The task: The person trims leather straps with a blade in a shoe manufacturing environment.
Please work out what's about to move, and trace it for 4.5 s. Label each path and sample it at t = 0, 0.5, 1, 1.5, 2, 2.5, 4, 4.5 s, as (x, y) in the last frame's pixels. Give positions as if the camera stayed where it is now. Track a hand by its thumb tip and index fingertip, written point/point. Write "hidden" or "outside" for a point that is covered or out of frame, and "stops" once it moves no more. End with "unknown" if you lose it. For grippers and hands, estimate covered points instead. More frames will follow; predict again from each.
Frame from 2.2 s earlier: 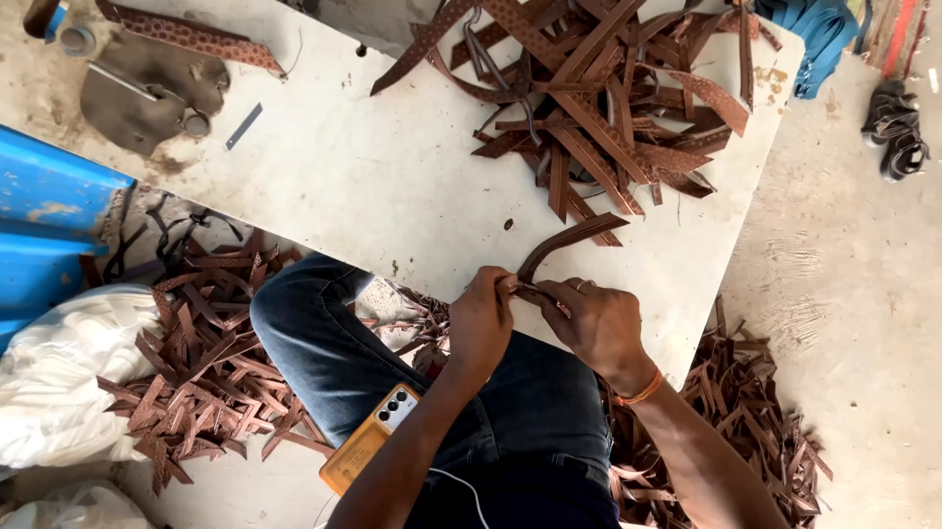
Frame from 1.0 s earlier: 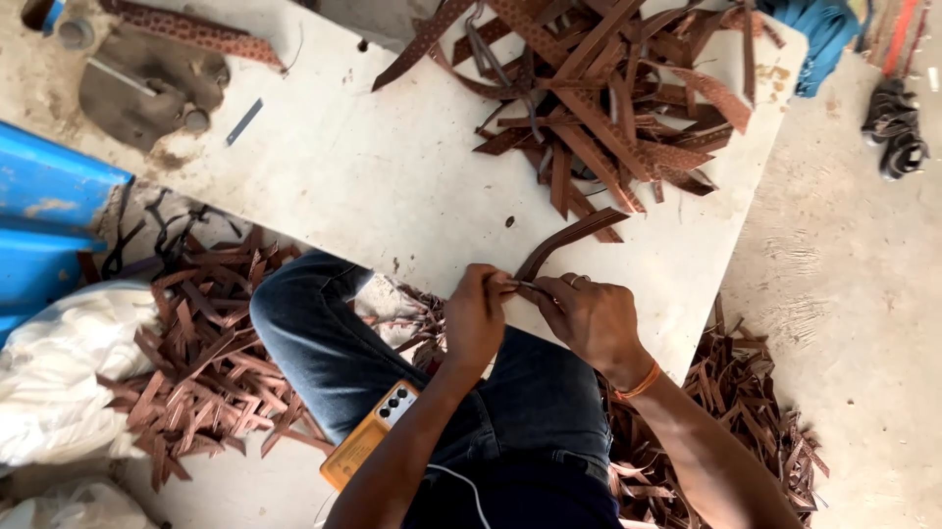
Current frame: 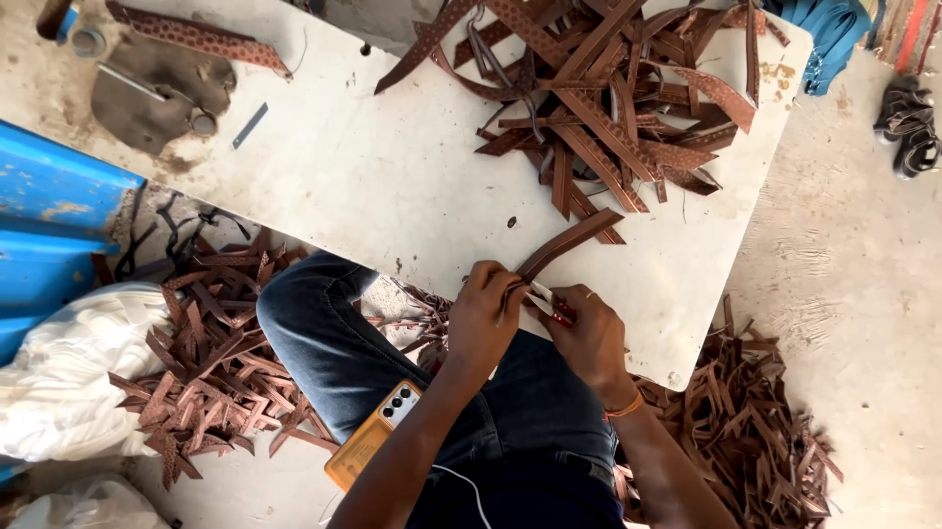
red-handled thread snips: (551, 304) (605, 309) (446, 434) (584, 283) (580, 286) (614, 273) (578, 330) (569, 287)
brown V-shaped leather strap: (533, 266) (576, 275) (368, 409) hidden hidden hidden hidden hidden
brown V-shaped leather strap: (450, 13) (450, 13) (450, 13) (450, 13) (479, 15) (540, 260) (520, 324) (506, 270)
left hand: (524, 286)/(517, 283) (462, 275)/(459, 283) (490, 355)/(494, 350) (463, 158)/(466, 149) (453, 88)/(425, 50) (462, 255)/(481, 231) (521, 325)/(509, 318) (506, 296)/(498, 280)
right hand: (535, 310)/(550, 297) (595, 309)/(600, 299) (452, 426)/(421, 407) (574, 274)/(568, 268) (562, 273)/(563, 269) (596, 262)/(575, 263) (554, 333)/(565, 301) (554, 287)/(566, 255)

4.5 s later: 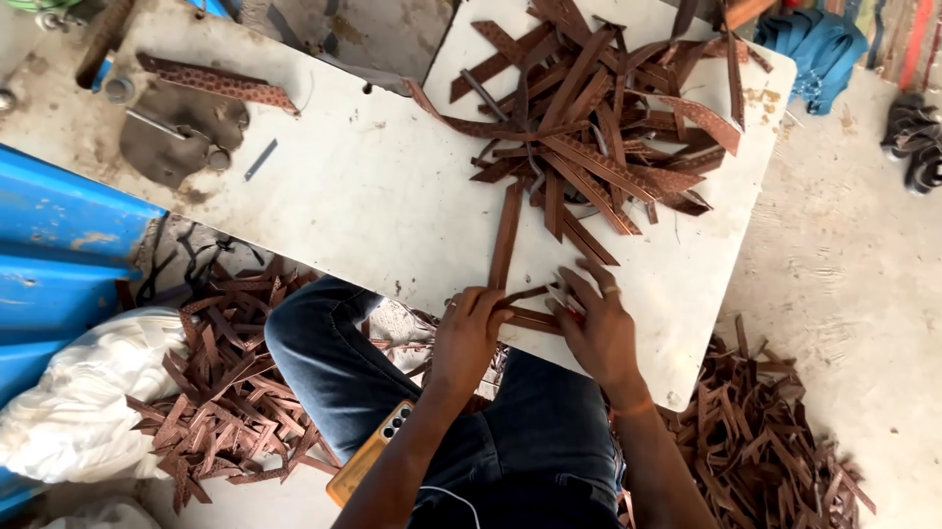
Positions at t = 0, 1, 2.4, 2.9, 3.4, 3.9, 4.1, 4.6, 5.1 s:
red-handled thread snips: (568, 301) (546, 328) (539, 305) (539, 303) (535, 304) (535, 306) (537, 305) (534, 302) (556, 313)
brown V-shaped leather strap: (499, 282) (517, 280) (525, 274) (522, 273) (522, 276) (520, 278) (521, 278) (515, 279) (494, 281)
right hand: (553, 302)/(564, 270) (521, 331)/(524, 321) (549, 312)/(550, 300) (548, 311)/(550, 299) (548, 308)/(546, 301) (543, 313)/(544, 300) (544, 311)/(547, 304) (542, 307)/(541, 294) (541, 315)/(551, 296)

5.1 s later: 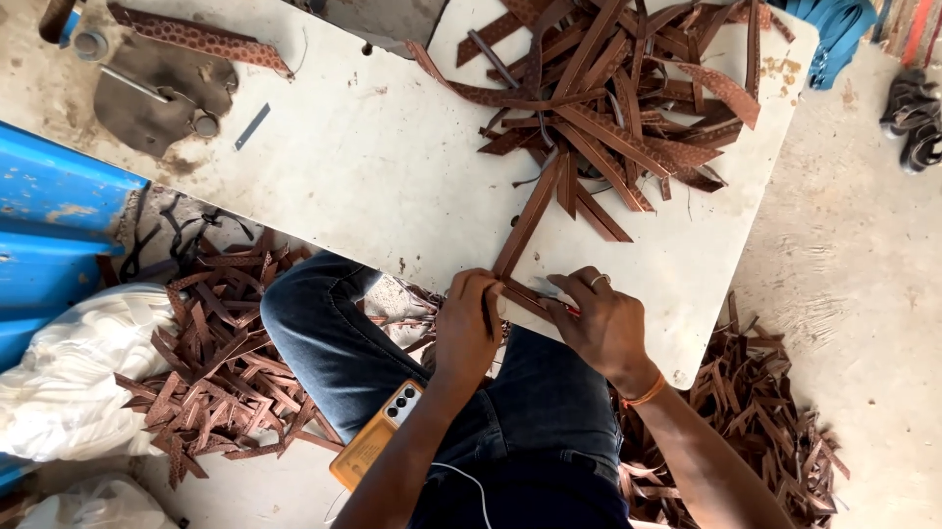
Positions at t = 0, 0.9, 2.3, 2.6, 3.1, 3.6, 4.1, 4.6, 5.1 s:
red-handled thread snips: (559, 297) (558, 306) (530, 291) (529, 292) (535, 295) (525, 288) (520, 286) (527, 293) (519, 287)
left hand: (498, 287)/(495, 287) (519, 286)/(506, 276) (498, 288)/(495, 285) (499, 289)/(495, 286) (493, 285)/(486, 285) (494, 281)/(490, 279) (488, 276)/(486, 281) stops
right hand: (544, 300)/(555, 280) (537, 309)/(559, 285) (542, 302)/(531, 286) (541, 303)/(532, 287) (537, 301)/(536, 286) (532, 294)/(526, 282) (525, 296)/(523, 282) stops

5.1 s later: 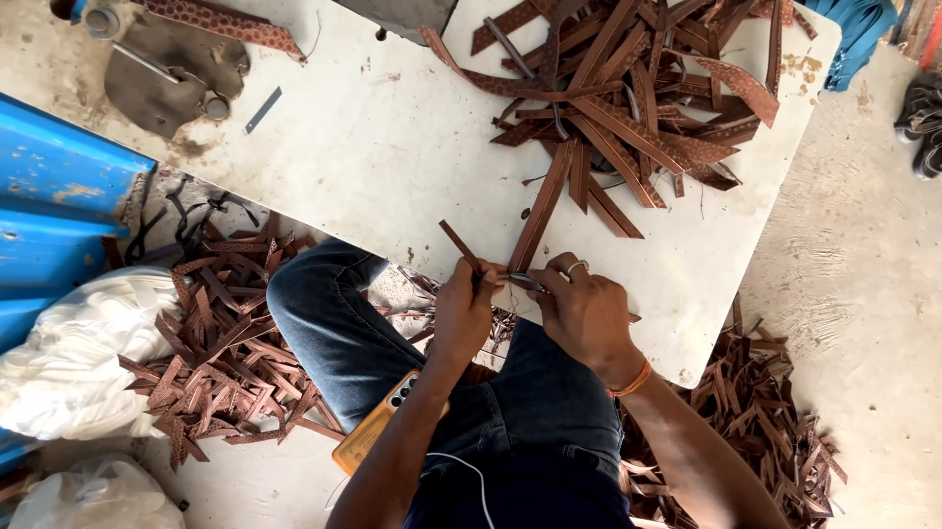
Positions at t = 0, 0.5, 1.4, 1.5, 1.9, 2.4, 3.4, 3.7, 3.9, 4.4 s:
red-handled thread snips: (528, 281) (538, 320) (623, 147) (635, 164) (580, 299) (577, 293) (575, 313) (555, 290) stops
brown V-shaped leather strap: (520, 262) (527, 295) hidden hidden hidden hidden hidden hidden hidden hidden
brown V-shaped leather strap: (580, 101) (577, 106) (572, 114) (578, 130) (519, 261) (522, 257) (535, 263) stops
left hand: (491, 269)/(492, 272) (474, 284)/(487, 290) (451, 340)/(451, 326) (456, 336)/(457, 322) (496, 303)/(494, 285) (525, 283)/(522, 264) (524, 277)/(523, 274) stops
right hand: (534, 291)/(533, 278) (530, 332)/(538, 312) (620, 155)/(639, 119) (623, 170)/(641, 143) (564, 302)/(574, 276) (561, 296)/(563, 283) (552, 315)/(566, 279) (556, 298)/(561, 277) stops

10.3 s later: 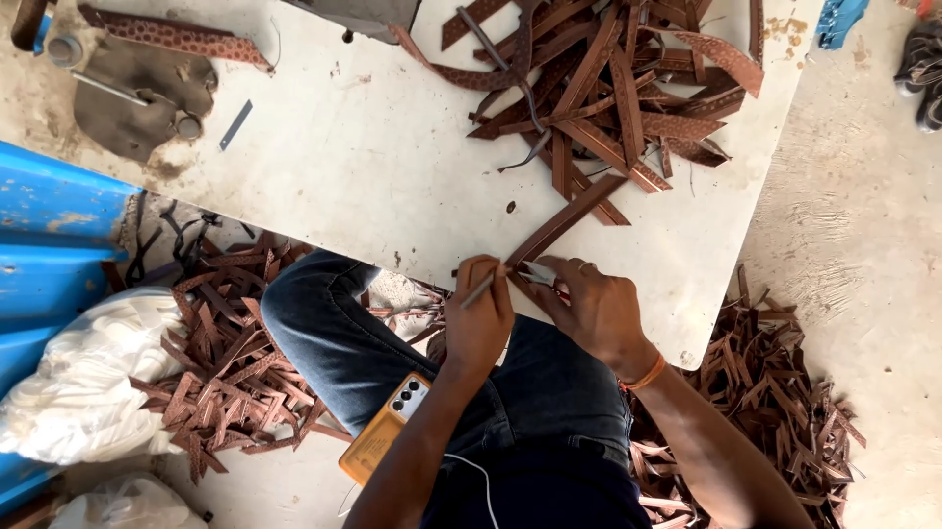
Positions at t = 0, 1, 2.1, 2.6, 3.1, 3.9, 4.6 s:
red-handled thread snips: (546, 278) (542, 283) (554, 283) (616, 313) (610, 296) (601, 266) (530, 262)
brown V-shaped leather strap: (518, 260) (515, 250) (517, 254) (579, 284) hidden hidden hidden
brown V-shaped leather strap with grey strip: (512, 76) (512, 76) (512, 76) (512, 76) (512, 76) (512, 76) (491, 203)
left hand: (502, 268)/(500, 269) (486, 264)/(484, 264) (481, 264)/(489, 266) (371, 307)/(392, 311) (472, 345)/(473, 350) (520, 282)/(522, 260) (495, 215)/(486, 194)
right hand: (538, 287)/(542, 261) (533, 286)/(538, 272) (527, 298)/(555, 248) (603, 313)/(599, 299) (487, 260)/(471, 234) (580, 266)/(591, 240) (514, 266)/(522, 238)

